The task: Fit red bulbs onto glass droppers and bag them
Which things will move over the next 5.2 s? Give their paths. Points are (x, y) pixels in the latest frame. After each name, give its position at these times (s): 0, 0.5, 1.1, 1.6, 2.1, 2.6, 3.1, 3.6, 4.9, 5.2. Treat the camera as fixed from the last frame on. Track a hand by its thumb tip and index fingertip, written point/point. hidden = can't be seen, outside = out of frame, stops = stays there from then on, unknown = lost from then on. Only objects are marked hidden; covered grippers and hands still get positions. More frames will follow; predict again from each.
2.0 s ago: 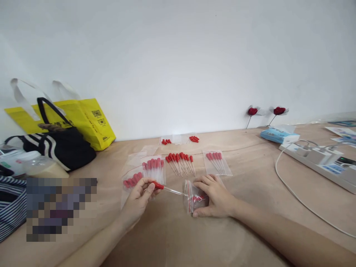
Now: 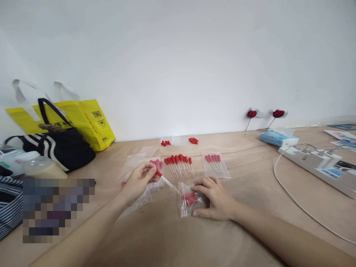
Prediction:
glass dropper with red bulb: (165, 180) (159, 192) (165, 194) (173, 196) (191, 198) (198, 193) hidden hidden hidden hidden
glass dropper with red bulb: hidden hidden hidden hidden hidden hidden hidden (170, 165) (169, 159) (156, 179)
left hand: (159, 166)/(156, 169) (150, 182)/(146, 183) (156, 186)/(152, 186) (165, 193)/(163, 193) (181, 204)/(182, 203) (183, 199)/(183, 196) (183, 195)/(184, 199) (177, 155)/(177, 155) (172, 147)/(169, 152) (152, 169)/(147, 165)
right hand: (195, 220)/(191, 191) (195, 219)/(191, 190) (195, 218)/(191, 191) (195, 218)/(191, 191) (194, 218)/(191, 191) (212, 213)/(202, 180) (204, 214)/(198, 185) stops

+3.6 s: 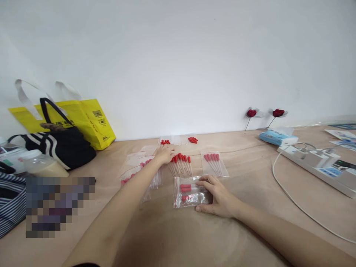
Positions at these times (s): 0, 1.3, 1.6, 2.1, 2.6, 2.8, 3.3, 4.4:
glass dropper with red bulb: (170, 164) (168, 158) (155, 178) (165, 185) (164, 182) (160, 182) (178, 187) (194, 186)
left hand: (177, 154)/(176, 154) (171, 146)/(168, 151) (151, 167)/(146, 164) (160, 178)/(156, 175) (158, 178)/(153, 176) (153, 177)/(150, 175) (170, 186)/(167, 184) (180, 195)/(182, 194)

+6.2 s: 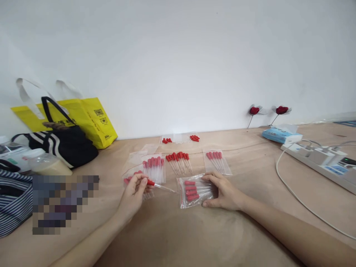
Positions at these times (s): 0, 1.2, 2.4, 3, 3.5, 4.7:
clear zip bag: (197, 191) (200, 190) (198, 189) (208, 197) (219, 162) (220, 161)
glass dropper with red bulb: (160, 186) (196, 186) hidden hidden hidden hidden
left hand: (151, 178)/(148, 179) (186, 191)/(183, 190) (187, 188)/(183, 184) (186, 189)/(184, 185) (179, 183)/(179, 178) (125, 155)/(122, 155)
right hand: (205, 207)/(201, 181) (205, 207)/(200, 181) (203, 202)/(200, 182) (200, 188)/(203, 188) (218, 153)/(225, 148) (216, 181)/(214, 181)

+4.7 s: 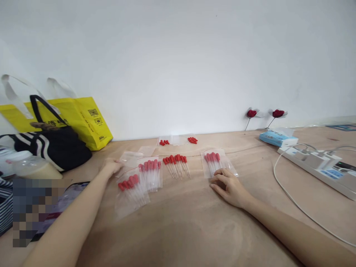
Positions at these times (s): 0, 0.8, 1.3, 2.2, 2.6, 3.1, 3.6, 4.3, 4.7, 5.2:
clear zip bag: (128, 162) (198, 204) (194, 199) (198, 197) (198, 197) (197, 198) (198, 198) (198, 199) (199, 200) (195, 199)
glass dropper with red bulb: hidden hidden hidden hidden (171, 166) (171, 166) (162, 176) (194, 204) (200, 202) (195, 197)
left hand: (120, 158)/(116, 158) (181, 226)/(171, 227) (189, 197)/(182, 185) (176, 158)/(174, 159) (180, 153)/(175, 155) (181, 154)/(175, 155) (155, 163)/(153, 166) (183, 206)/(185, 203) (186, 205)/(192, 204) (172, 179)/(171, 179)
right hand: (214, 186)/(212, 185) (203, 191)/(198, 184) (193, 223)/(189, 184) (197, 216)/(193, 189) (196, 217)/(193, 190) (196, 217)/(193, 191) (197, 217)/(193, 191) (196, 219)/(193, 191) (205, 224)/(195, 186) (204, 223)/(196, 190)

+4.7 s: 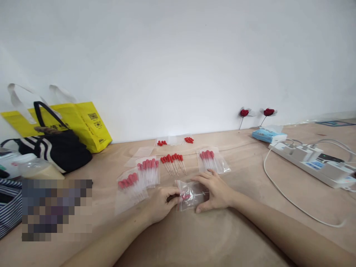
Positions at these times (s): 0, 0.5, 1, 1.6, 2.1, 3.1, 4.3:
glass dropper with red bulb: hidden (165, 167) (167, 166) (153, 186) (168, 184) (191, 188) hidden
left hand: (182, 198)/(188, 198) (169, 176)/(168, 176) (172, 151)/(169, 149) (145, 171)/(142, 174) (159, 184)/(154, 184) (176, 185)/(175, 184) (169, 156)/(165, 155)

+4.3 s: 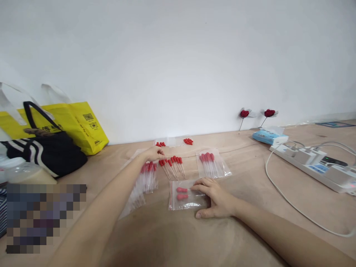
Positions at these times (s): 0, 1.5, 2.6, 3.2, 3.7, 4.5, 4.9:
glass dropper with red bulb: (165, 169) (179, 192) (192, 193) hidden hidden hidden hidden
glass dropper with red bulb: hidden (164, 171) (164, 171) (164, 169) (163, 167) (161, 193) (186, 196)
left hand: (168, 159)/(164, 157) (171, 193)/(170, 184) (179, 206)/(184, 187) (163, 163)/(160, 163) (164, 156)/(159, 156) (155, 192)/(149, 190) (178, 201)/(175, 198)

